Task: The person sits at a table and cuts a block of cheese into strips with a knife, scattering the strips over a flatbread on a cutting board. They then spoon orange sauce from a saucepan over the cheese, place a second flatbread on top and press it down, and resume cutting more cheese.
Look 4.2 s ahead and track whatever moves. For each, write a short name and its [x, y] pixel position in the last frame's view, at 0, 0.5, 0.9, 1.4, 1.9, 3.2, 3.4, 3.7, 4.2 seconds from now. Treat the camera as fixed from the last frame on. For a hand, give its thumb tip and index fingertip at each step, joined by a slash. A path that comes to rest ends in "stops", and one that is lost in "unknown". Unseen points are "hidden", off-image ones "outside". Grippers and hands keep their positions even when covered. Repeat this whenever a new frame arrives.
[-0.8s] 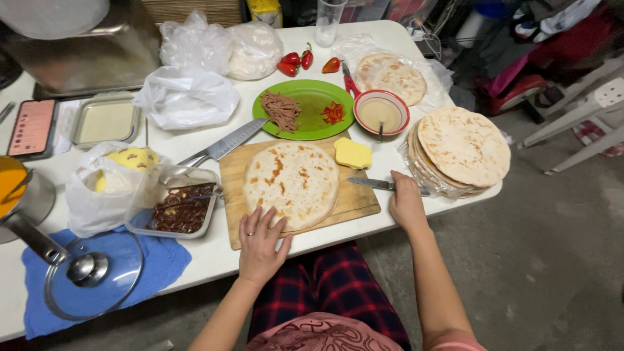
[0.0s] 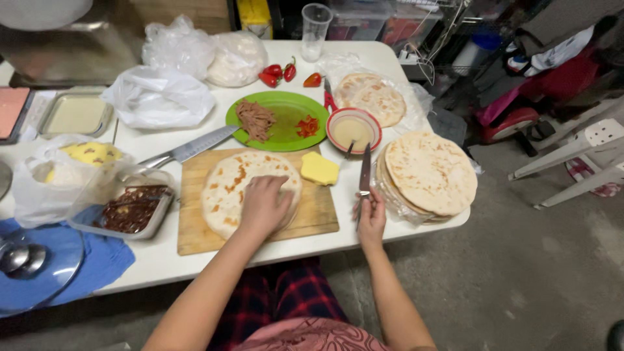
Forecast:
small steel knife: [365, 183] [371, 195] [371, 195] [356, 207] [362, 221] [351, 185] [339, 181] [342, 178] [389, 199]
yellow cheese slab: [320, 169] [321, 171] [316, 173] [284, 181] [296, 189] [306, 212] [300, 210] [299, 215] [318, 174]
small piece of yellow cheese: hidden hidden hidden hidden hidden hidden hidden [322, 204] [361, 212]
left hand: [289, 195]/[284, 181] [316, 173]/[301, 155] [317, 169]/[311, 162] [274, 180]/[285, 172] [275, 182]/[306, 173] [301, 194]/[318, 201] [300, 190]/[313, 201] [303, 194]/[314, 207] [326, 164]/[321, 163]
right hand: [364, 197]/[370, 183] [353, 201]/[360, 192] [358, 202]/[362, 193] [350, 225]/[354, 212] [363, 237]/[357, 231] [335, 216]/[343, 208] [324, 212]/[332, 199] [329, 207]/[335, 195] [364, 219]/[373, 211]

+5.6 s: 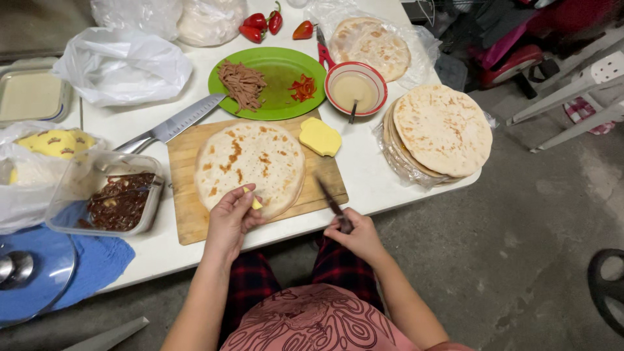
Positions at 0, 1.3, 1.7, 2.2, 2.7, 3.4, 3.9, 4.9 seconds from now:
small steel knife: [334, 207] [283, 212] [281, 203] [286, 222] [295, 218] [283, 209] [290, 193] [299, 177]
small piece of yellow cheese: [254, 201] [252, 186] [250, 185] [245, 195] [253, 196] [249, 186] [243, 178] hidden
left hand: [249, 194]/[253, 187] [249, 188]/[252, 178] [246, 185]/[250, 177] [249, 192]/[255, 185] [250, 190]/[255, 188] [251, 186]/[253, 179] [249, 174]/[251, 168] [210, 129]/[217, 127]
right hand: [328, 230]/[339, 226] [292, 220]/[297, 223] [290, 214]/[298, 215] [295, 218]/[290, 237] [304, 214]/[300, 233] [288, 218]/[297, 222] [295, 203]/[303, 205] [307, 189]/[302, 201]

